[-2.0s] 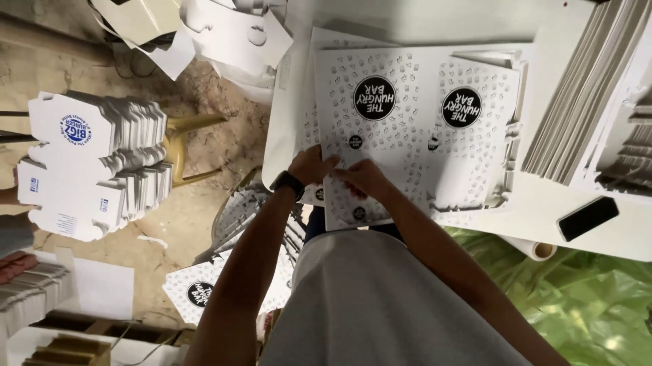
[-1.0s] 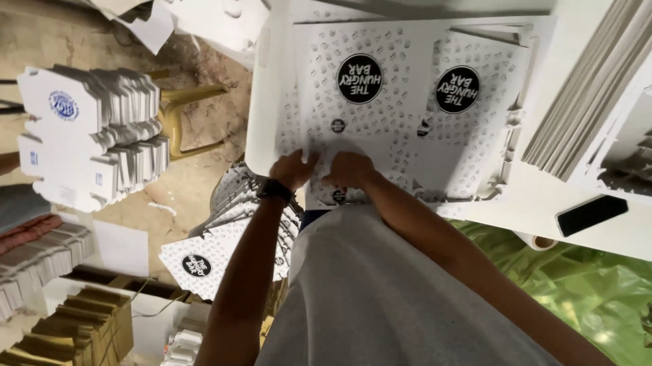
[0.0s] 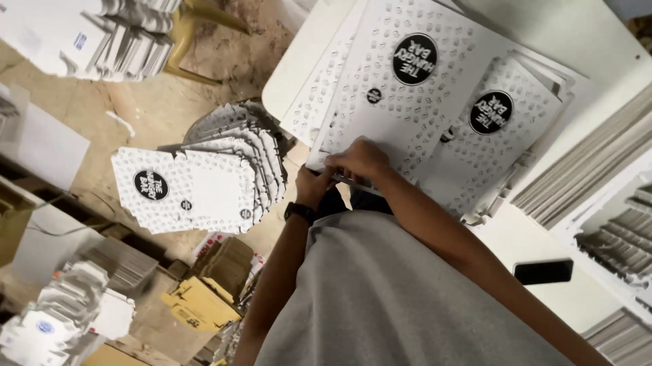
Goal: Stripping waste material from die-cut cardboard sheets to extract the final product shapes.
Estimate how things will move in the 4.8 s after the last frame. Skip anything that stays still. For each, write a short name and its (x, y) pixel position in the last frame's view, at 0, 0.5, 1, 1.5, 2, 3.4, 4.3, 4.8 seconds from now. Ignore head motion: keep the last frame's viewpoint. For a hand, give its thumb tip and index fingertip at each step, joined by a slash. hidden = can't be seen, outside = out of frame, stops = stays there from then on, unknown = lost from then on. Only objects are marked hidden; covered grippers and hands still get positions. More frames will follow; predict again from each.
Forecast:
white die-cut cardboard frame with two windows: (440, 132) (438, 126) (443, 126) (440, 122) (443, 119) (451, 107) (463, 107) (466, 90)
left hand: (338, 165)/(322, 168) (330, 164)/(316, 169) (327, 146)/(317, 163) (326, 152)/(313, 166) (352, 152)/(328, 170) (407, 18)/(385, 34) (395, 18)/(380, 47) (379, 14)/(376, 53)
right hand: (319, 161)/(344, 174) (323, 155)/(346, 160) (346, 149)/(350, 160) (343, 151)/(345, 163) (337, 151)/(342, 160) (388, 40)/(391, 61) (368, 79)/(372, 98) (360, 81)/(365, 98)

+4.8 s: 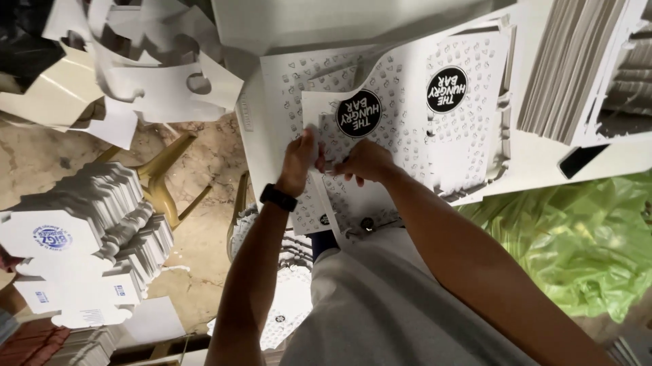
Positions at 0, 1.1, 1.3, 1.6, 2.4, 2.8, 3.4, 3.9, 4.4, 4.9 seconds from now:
white die-cut cardboard frame with two windows: (423, 127) (424, 131) (423, 137) (421, 136) (432, 108) (437, 139) (472, 166) (414, 131) (400, 134) (399, 141)
left hand: (305, 125)/(328, 153) (342, 138)/(323, 117) (406, 111)/(371, 85) (400, 96)/(344, 86) (418, 139)/(378, 93) (404, 140)/(376, 98) (424, 193)/(409, 143) (419, 210)/(410, 153) (423, 216)/(406, 159) (424, 213)/(403, 157)
right hand: (330, 170)/(344, 174) (413, 81)/(419, 66) (418, 84)/(419, 82) (409, 91)/(416, 86) (452, 72)/(430, 104) (513, 145)/(483, 161) (550, 182)/(506, 189) (430, 202)/(420, 210) (428, 205)/(404, 215) (427, 206)/(421, 223)

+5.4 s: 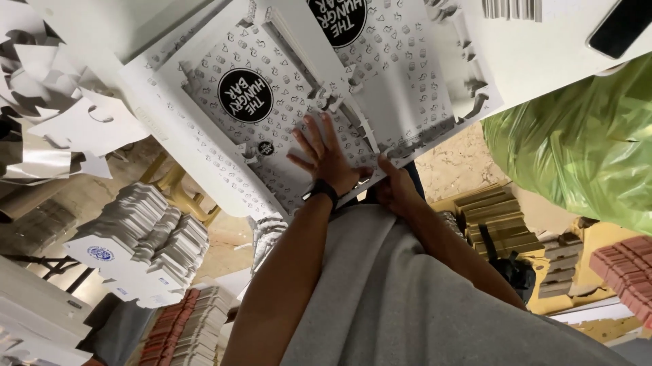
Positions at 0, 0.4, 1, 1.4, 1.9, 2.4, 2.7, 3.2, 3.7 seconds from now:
white die-cut cardboard frame with two windows: (331, 94) (329, 94) (331, 88) (325, 87) (328, 87) (332, 75) (336, 71) (336, 80) (333, 88)
left hand: (373, 169)/(321, 114) (371, 169)/(321, 116) (371, 169)/(320, 113) (367, 168)/(316, 114) (372, 169)/(319, 112) (353, 158)/(325, 112) (341, 165)/(316, 121) (270, 155)/(247, 130) (255, 159)/(241, 134)
right hand: (378, 152)/(382, 183) (374, 160)/(379, 183) (393, 151)/(377, 180) (372, 153)/(377, 167) (366, 162)/(375, 152) (378, 193)/(378, 170) (383, 150)/(390, 151) (390, 148)/(390, 164) (389, 152)/(387, 171)

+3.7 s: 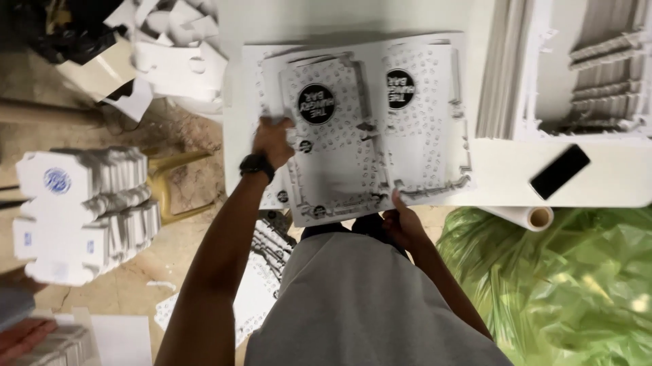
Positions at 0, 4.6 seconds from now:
white die-cut cardboard frame with two windows: (377, 127) outside
left hand: (290, 152)/(292, 129) outside
right hand: (395, 192)/(385, 210) outside

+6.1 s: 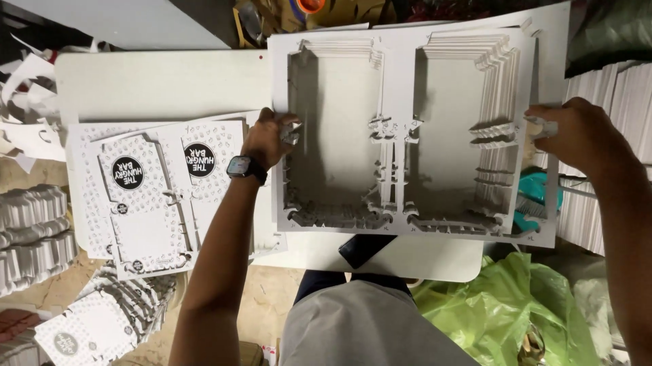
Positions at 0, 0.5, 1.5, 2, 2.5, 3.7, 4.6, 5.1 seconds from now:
white die-cut cardboard frame with two windows: (402, 130) (393, 127) (392, 126) (394, 124) (399, 128) (403, 129) (391, 127) (384, 128)
left hand: (289, 148)/(298, 119) (279, 144)/(290, 116) (313, 174)/(313, 128) (401, 245)/(413, 219) (430, 233)/(428, 219) (428, 229)/(424, 215) (408, 228)/(421, 222) (392, 156)/(372, 155)
right hand: (540, 145)/(529, 111) (523, 150)/(519, 115) (484, 183)/(489, 165) (440, 238)/(441, 226) (543, 270)/(557, 270) (521, 250)/(541, 242) (502, 239)/(519, 232) (502, 241)/(517, 232)

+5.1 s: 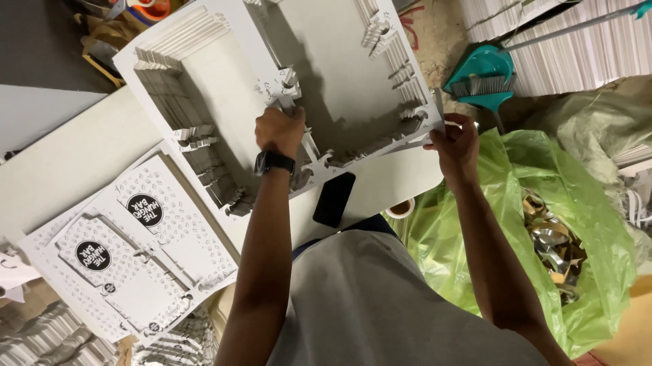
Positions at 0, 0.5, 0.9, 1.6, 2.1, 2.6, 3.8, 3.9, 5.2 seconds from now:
white die-cut cardboard frame with two windows: (277, 89) (279, 83) (299, 83) (300, 79) (297, 81) (295, 79) (289, 64) (293, 69) (299, 63)
left hand: (300, 110)/(285, 120) (327, 109)/(289, 103) (342, 121)/(327, 103) (221, 148)/(211, 105) (208, 149)/(207, 120) (202, 142)/(201, 121) (188, 133)/(181, 99) (193, 130)/(183, 100) (182, 120)/(175, 89)
right hand: (433, 132)/(445, 116) (437, 135)/(438, 109) (438, 137)/(430, 116) (409, 40)/outside (414, 28)/outside (414, 35)/outside (418, 22)/outside (417, 20)/outside outside

